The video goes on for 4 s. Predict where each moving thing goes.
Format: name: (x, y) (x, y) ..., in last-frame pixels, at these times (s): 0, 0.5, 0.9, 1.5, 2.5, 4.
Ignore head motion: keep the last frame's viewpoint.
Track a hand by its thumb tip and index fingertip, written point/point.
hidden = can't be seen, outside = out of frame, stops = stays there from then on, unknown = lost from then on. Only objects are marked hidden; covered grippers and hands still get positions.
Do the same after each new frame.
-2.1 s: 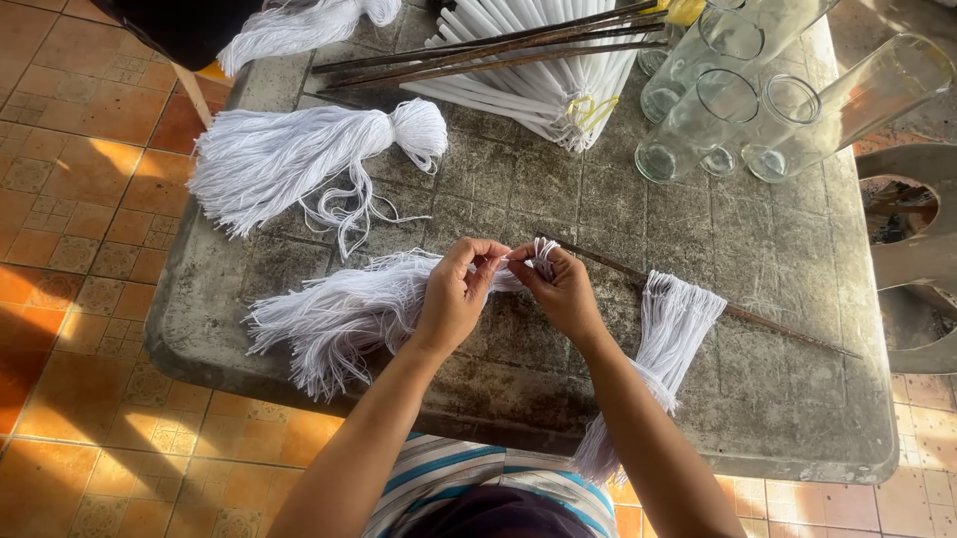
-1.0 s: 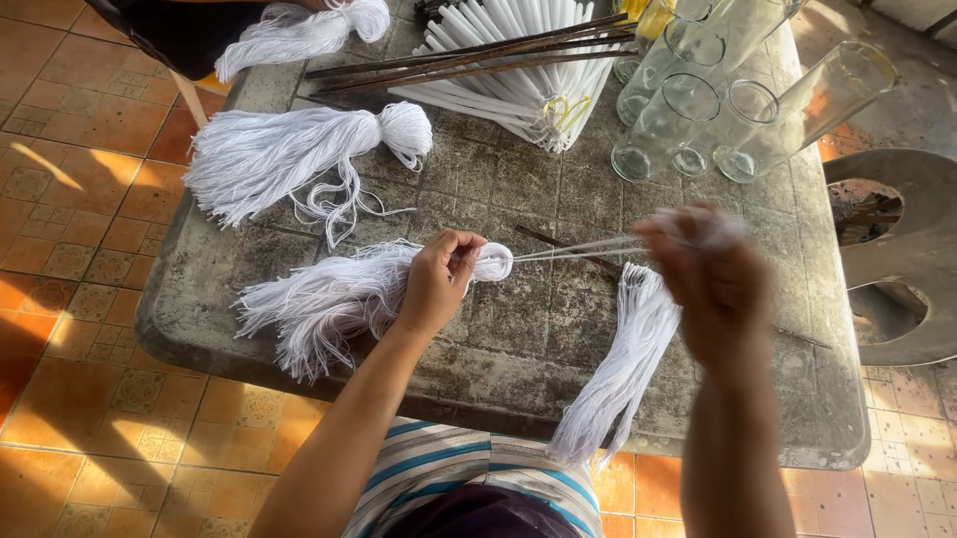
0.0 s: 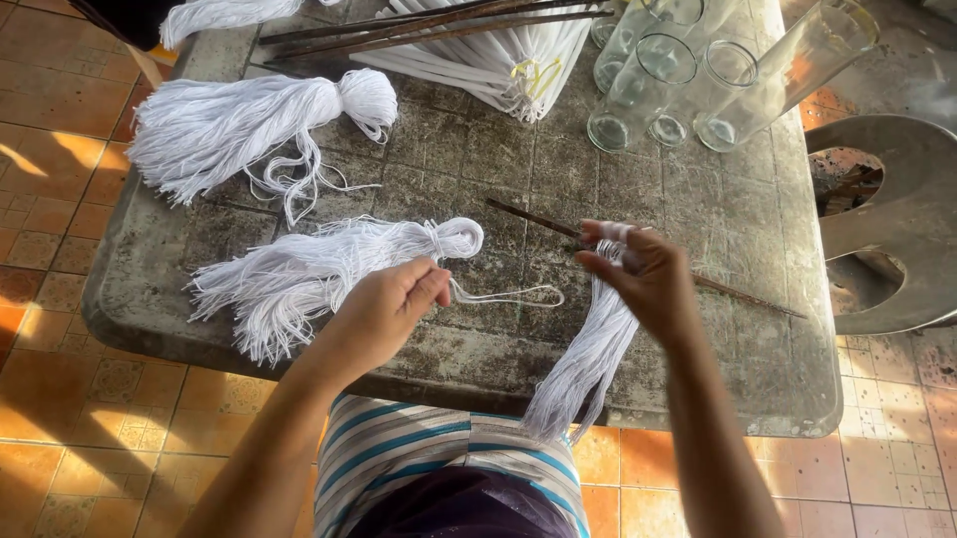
small bunch of white strings: (615, 235) (516, 268) (520, 293) (526, 290) (552, 288) (540, 308)
single white string: (505, 296) (483, 272) (492, 293) (502, 292) (501, 308) (518, 286)
left hand: (442, 281)/(444, 309) (455, 304)/(451, 283) (491, 279)/(516, 277) (496, 292)/(512, 308) (498, 305)/(478, 299) (512, 300)/(502, 302)
right hand: (579, 262)/(586, 235) (484, 282)/(490, 282) (498, 302)/(504, 309) (518, 297)/(499, 294) (520, 289)/(520, 281) (517, 310)/(516, 313)

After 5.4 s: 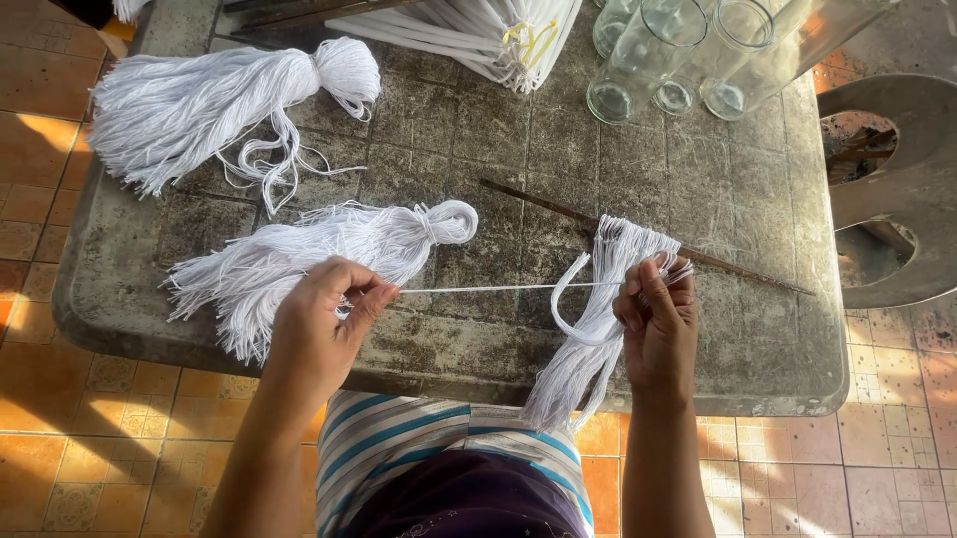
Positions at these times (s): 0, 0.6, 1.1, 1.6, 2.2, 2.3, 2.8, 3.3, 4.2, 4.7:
small bunch of white strings: (565, 299) (561, 301) (598, 296) (535, 243) (559, 283) (557, 272) (570, 266) (544, 258) (520, 249) (525, 257)
single white string: (501, 288) (491, 283) (441, 263) (456, 283) (416, 330) (438, 305) (511, 274) (500, 270) (480, 264) (472, 262)
left hand: (392, 287)/(382, 295) (371, 289)/(370, 285) (372, 250)/(360, 246) (433, 327)/(441, 333) (474, 312)/(480, 287) (481, 303)/(478, 276) (502, 271)/(496, 279) (490, 262)/(501, 246) (471, 246)/(468, 240) (450, 241)/(448, 232)
right hand: (653, 265)/(655, 264) (650, 258)/(654, 259) (724, 230)/(715, 254) (456, 271)/(455, 256) (497, 308)/(500, 302) (507, 286)/(508, 281) (516, 277)/(526, 276) (516, 268)/(507, 277) (510, 251)/(486, 256) (500, 268)/(485, 271)

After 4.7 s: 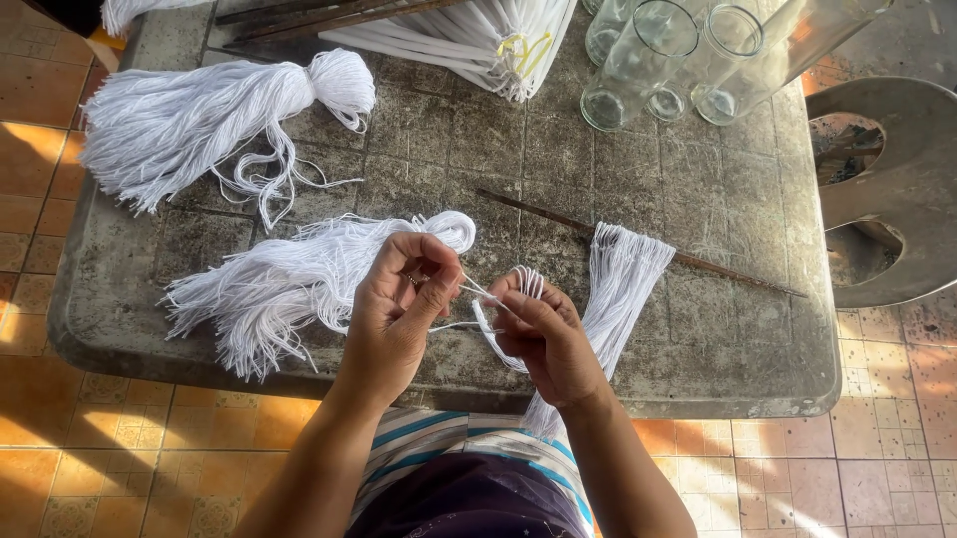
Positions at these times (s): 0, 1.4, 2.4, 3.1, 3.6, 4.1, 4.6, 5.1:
small bunch of white strings: (528, 282) (515, 309) (481, 229) (537, 272) (570, 268) (609, 274) (519, 300) (525, 306)
single white string: (476, 290) (476, 384) hidden hidden hidden hidden hidden hidden
single white string: hidden hidden hidden (497, 245) (476, 372) (500, 308) (480, 310) (467, 302)
left hand: (453, 272)/(451, 263) (488, 290)/(497, 285) (417, 234)/(419, 229) (410, 233)/(417, 227) (470, 268)/(526, 266) (434, 302)/(451, 296) (459, 325)/(472, 322) (468, 313)/(478, 318)
right hand: (503, 295)/(487, 297) (499, 335)/(503, 362) (437, 255)/(459, 237) (581, 253)/(589, 248) (509, 285)/(518, 280) (553, 302)/(569, 284) (466, 304)/(467, 316) (483, 316)/(477, 308)

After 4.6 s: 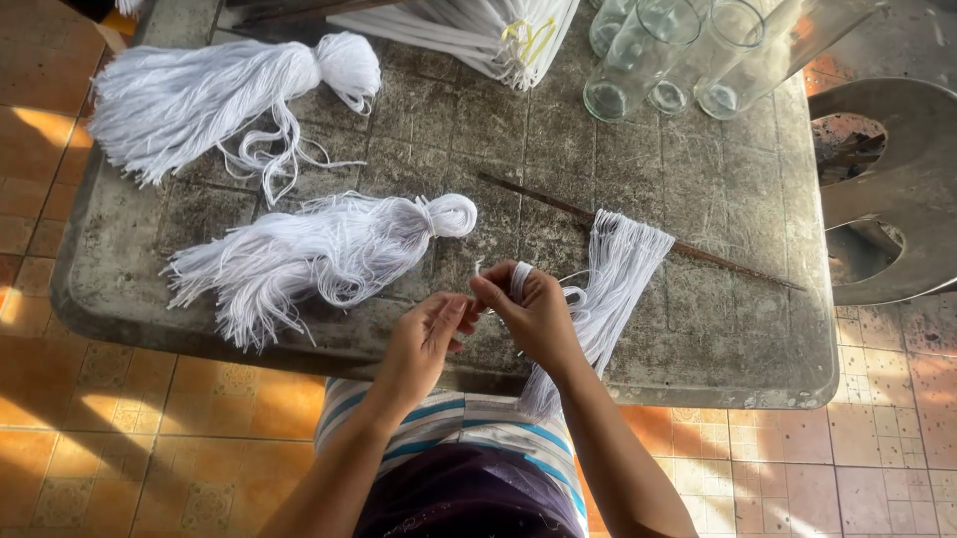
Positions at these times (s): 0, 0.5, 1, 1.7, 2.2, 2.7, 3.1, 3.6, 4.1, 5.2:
small bunch of white strings: (519, 281) (524, 288) (528, 288) (508, 306) (505, 306) (508, 303) (548, 322) (589, 323) hidden (534, 263)
single white string: (480, 291) (468, 282) (486, 299) (471, 299) (468, 298) (473, 294) (486, 286) (490, 268) (499, 268) (464, 276)
left hand: (459, 305)/(471, 305) (468, 291)/(478, 298) (477, 298)/(473, 306) (471, 278)/(474, 279) (463, 281)/(478, 276) (463, 286)/(471, 256) (396, 292)/(409, 313) (413, 275)/(415, 274) (436, 273)/(439, 270) (447, 300)/(465, 299)
right hand: (466, 284)/(467, 297) (483, 296)/(477, 289) (485, 290)/(475, 287) (457, 311)/(458, 320) (456, 316)/(461, 328) (461, 308)/(462, 315) (588, 257)/(568, 264) (673, 387)/(694, 418) (660, 497)/(684, 474) (473, 267)/(475, 262)

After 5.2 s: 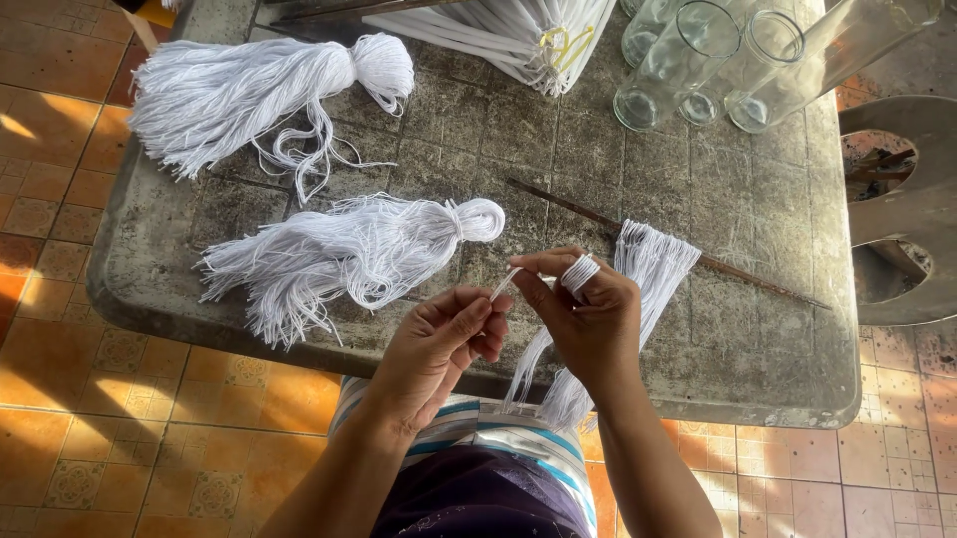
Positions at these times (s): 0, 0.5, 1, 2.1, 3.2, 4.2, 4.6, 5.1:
small bunch of white strings: (579, 273) (604, 310) (579, 286) (564, 285) (559, 305) (555, 306) (586, 295) (519, 213)
single white string: (505, 282) (483, 310) (481, 295) (523, 306) (494, 306) (478, 318) hidden hidden
left hand: (486, 306)/(504, 305) (514, 310)/(520, 303) (498, 313)/(490, 302) (511, 304)/(508, 308) (471, 276)/(458, 267) (531, 330)/(543, 333) (448, 347)/(446, 372) (460, 212)/(455, 209)
right hand: (517, 274)/(519, 269) (537, 318)/(528, 313) (526, 295)/(532, 296) (543, 290)/(530, 302) (514, 316)/(513, 316) (611, 285)/(509, 252) (689, 236)/(646, 226) (495, 223)/(487, 210)

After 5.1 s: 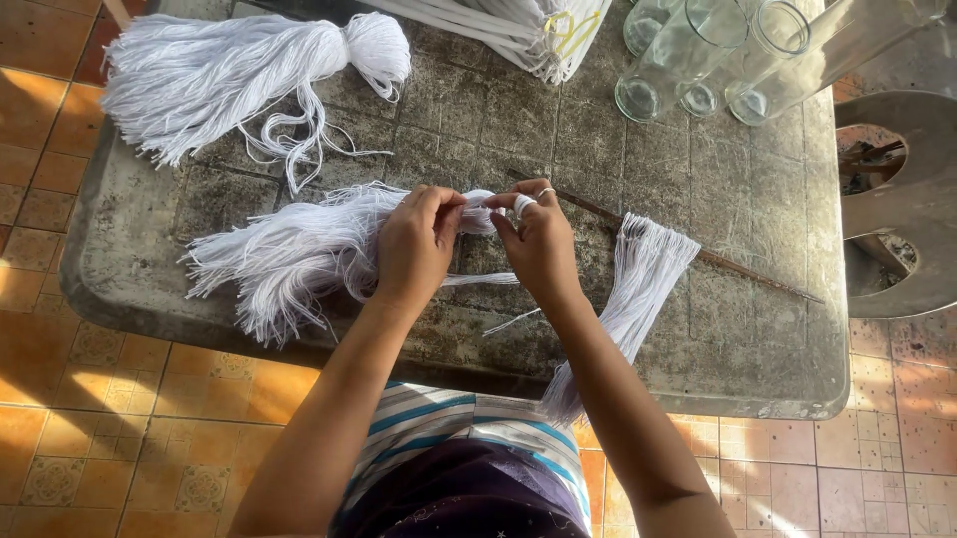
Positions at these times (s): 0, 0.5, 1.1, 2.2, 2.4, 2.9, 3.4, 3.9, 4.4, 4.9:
small bunch of white strings: (522, 208) (517, 197) (510, 200) (498, 197) (502, 198) (656, 175) (577, 221) (620, 256) (537, 275) (549, 294)
single white string: hidden hidden hidden hidden hidden (593, 150) (505, 302) (534, 296) (502, 291) (499, 315)
left hand: (462, 207)/(457, 204) (447, 204)/(456, 199) (454, 203)/(460, 198) (453, 204)/(460, 201) (453, 202)/(461, 198) (451, 206)/(462, 202) (459, 216)/(528, 198) (481, 290)/(475, 313) (498, 325)/(510, 325) (505, 287)/(523, 291)
right hand: (497, 218)/(489, 205) (489, 206)/(488, 205) (486, 218)/(487, 212) (477, 210)/(475, 206) (481, 208)/(474, 204) (703, 103)/(708, 97) (538, 238)/(595, 277) (581, 275)/(588, 261) (506, 285)/(514, 308) (528, 305)/(512, 292)

